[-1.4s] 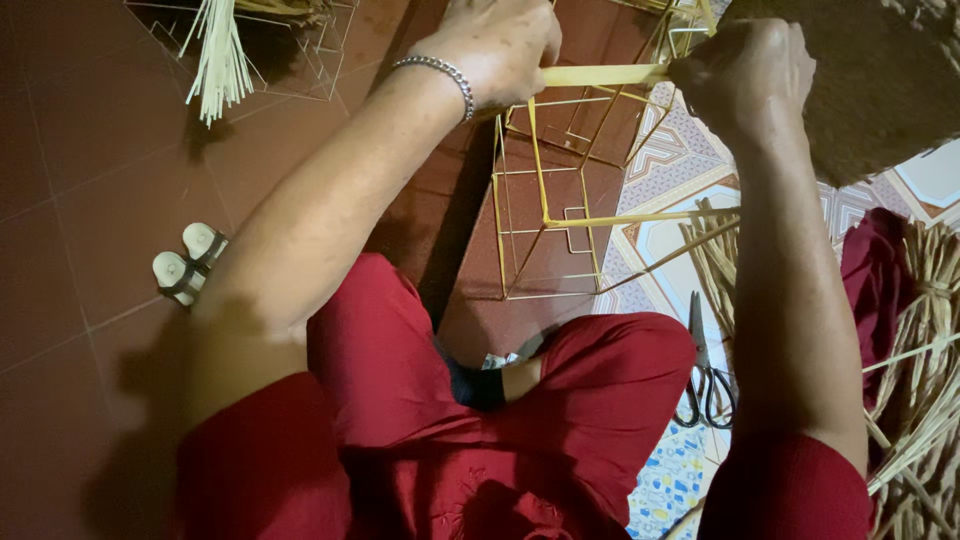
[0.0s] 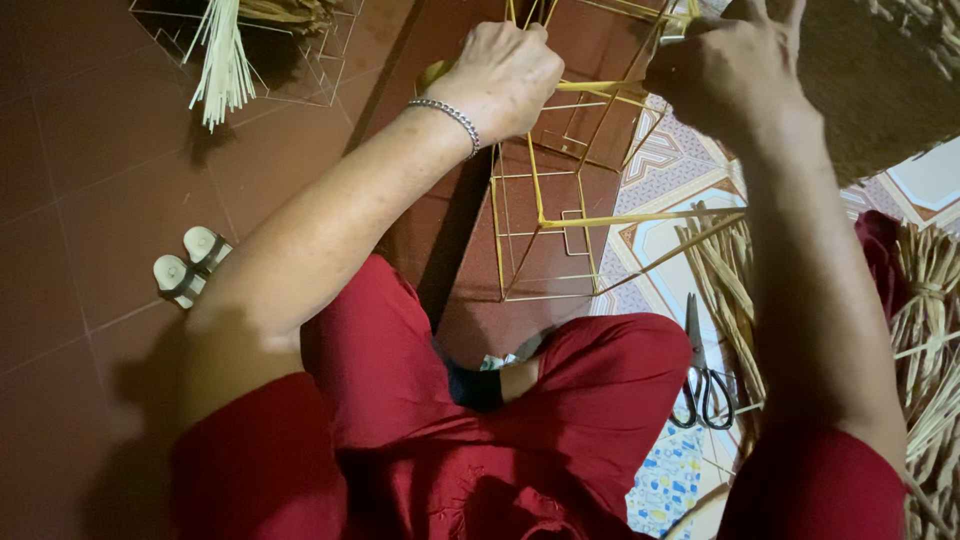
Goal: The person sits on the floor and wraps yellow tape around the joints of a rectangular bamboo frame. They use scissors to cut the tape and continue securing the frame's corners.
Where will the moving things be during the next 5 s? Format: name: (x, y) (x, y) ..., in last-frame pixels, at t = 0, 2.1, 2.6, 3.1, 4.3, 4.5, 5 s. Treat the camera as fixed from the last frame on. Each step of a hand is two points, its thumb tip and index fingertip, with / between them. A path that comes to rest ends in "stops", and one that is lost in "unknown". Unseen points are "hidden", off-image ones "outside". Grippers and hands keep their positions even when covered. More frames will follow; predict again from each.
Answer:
rectangular yellow-taped frame: (607, 162) hidden (589, 180) stops
roll of yellow tape: (438, 81) hidden hidden (485, 160) (492, 168) (498, 174) (510, 174)
black-handled scissors: (699, 368) (699, 368) (695, 348) (709, 349) (681, 315) (614, 282) (559, 259)
right hand: (677, 79)/(683, 70) (793, 173)/(793, 169) (692, 368)/(695, 363) (707, 364)/(717, 357) (828, 371)/(699, 351) (726, 292)/(659, 344) (664, 231)/(593, 252)

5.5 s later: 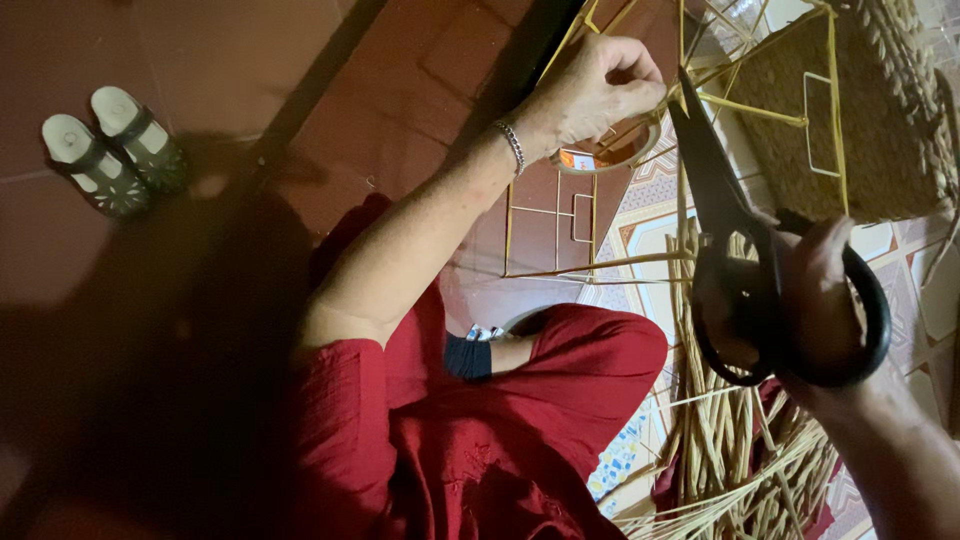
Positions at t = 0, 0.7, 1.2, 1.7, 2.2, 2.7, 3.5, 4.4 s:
rectangular yellow-taped frame: (675, 150) (675, 150) (675, 150) (675, 150) (592, 162) (524, 181) (612, 128) (635, 161)
roll of yellow tape: (607, 139) (590, 146) (575, 157) (559, 169) (540, 182) (470, 101) (521, 90) (559, 265)
black-handled scissors: (744, 240) (747, 234) (798, 366) (666, 344) (675, 360) stops
left hand: (662, 93)/(649, 98) (642, 111)/(635, 114) (549, 222)/(545, 221) (562, 262)/(558, 259) (549, 129)/(542, 133) (465, 30)/(462, 34) (521, 14)/(519, 18) (595, 254)/(596, 253)
right hand: (836, 225)/(696, 249) (785, 227)/(743, 258) (801, 348)/(801, 339) (646, 361)/(668, 353) (599, 296)/(615, 266) (621, 302)/(594, 299) (663, 210)/(640, 215) (626, 277)/(629, 261)

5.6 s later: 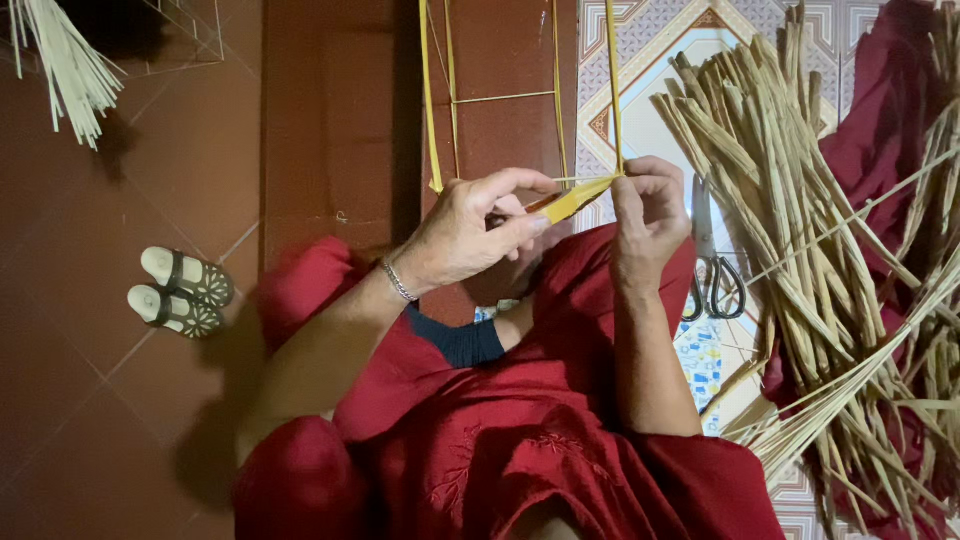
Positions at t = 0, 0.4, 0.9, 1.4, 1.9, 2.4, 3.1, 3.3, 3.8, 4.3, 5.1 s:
rectangular yellow-taped frame: (522, 90) (517, 80) (519, 77) (508, 67) (491, 84) (483, 84) (496, 92) (498, 91) (527, 83) (510, 86) (362, 138)
roll of yellow tape: (525, 219) (522, 213) (483, 213) (411, 195) hidden hidden hidden hidden hidden hidden (449, 235)
black-handled scissors: (708, 255) (708, 255) (708, 255) (708, 255) (708, 255) (708, 255) (708, 255) (708, 255) (708, 255) (701, 241) (744, 254)
left hand: (542, 222)/(552, 189) (533, 216)/(540, 191) (493, 210)/(497, 186) (459, 190)/(429, 191) (459, 179)/(419, 176) (457, 171)/(417, 161) (469, 188)/(451, 184) (469, 188)/(452, 184) (484, 181)/(468, 182) (486, 177)/(483, 159) (485, 198)/(472, 203)
right hand: (622, 182)/(626, 189) (621, 177)/(634, 181) (629, 173)/(656, 179) (630, 170)/(653, 178) (630, 167)/(653, 175) (626, 170)/(640, 168) (601, 171)/(605, 161) (607, 168)/(611, 163) (668, 176)/(692, 153) (692, 264)/(701, 254) (759, 287)/(732, 266)

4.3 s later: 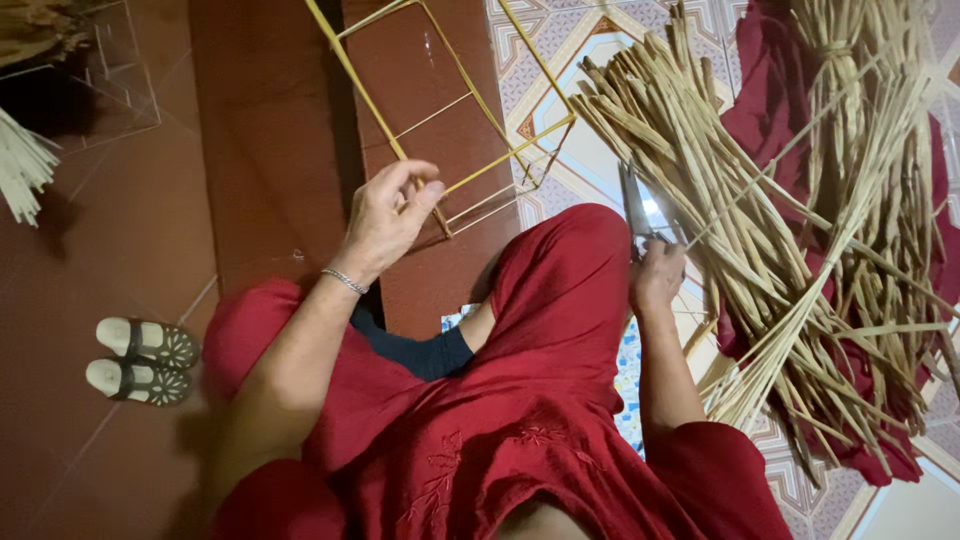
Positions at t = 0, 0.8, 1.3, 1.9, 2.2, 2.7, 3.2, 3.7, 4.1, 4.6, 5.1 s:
rectangular yellow-taped frame: (442, 98) (301, 155) stops
roll of yellow tape: hidden (405, 250) (404, 255) (408, 261) (403, 269) (426, 269) (373, 245) (387, 239) (359, 200) (325, 151) (292, 100)
black-handled scissors: (645, 233) (681, 240) (517, 299) (480, 272) (503, 279) (673, 252) (654, 266) (627, 295) stops
left hand: (435, 189)/(430, 173) (437, 210)/(424, 216) (429, 213)/(422, 215) (428, 218)/(423, 223) (431, 234)/(424, 236) (445, 252)/(435, 250) (390, 217)/(392, 213) (388, 224)/(391, 219) (386, 216)/(377, 215) (344, 177)/(338, 166) (312, 59)/(297, 78)
right hand: (641, 256)/(647, 245) (699, 268)/(674, 252) (564, 316)/(525, 319) (500, 285)/(484, 273) (520, 287)/(511, 264) (659, 266)/(688, 247) (659, 262)/(672, 250) (419, 222)/(407, 198) (416, 205)/(418, 203) (439, 65)/(436, 63) outside

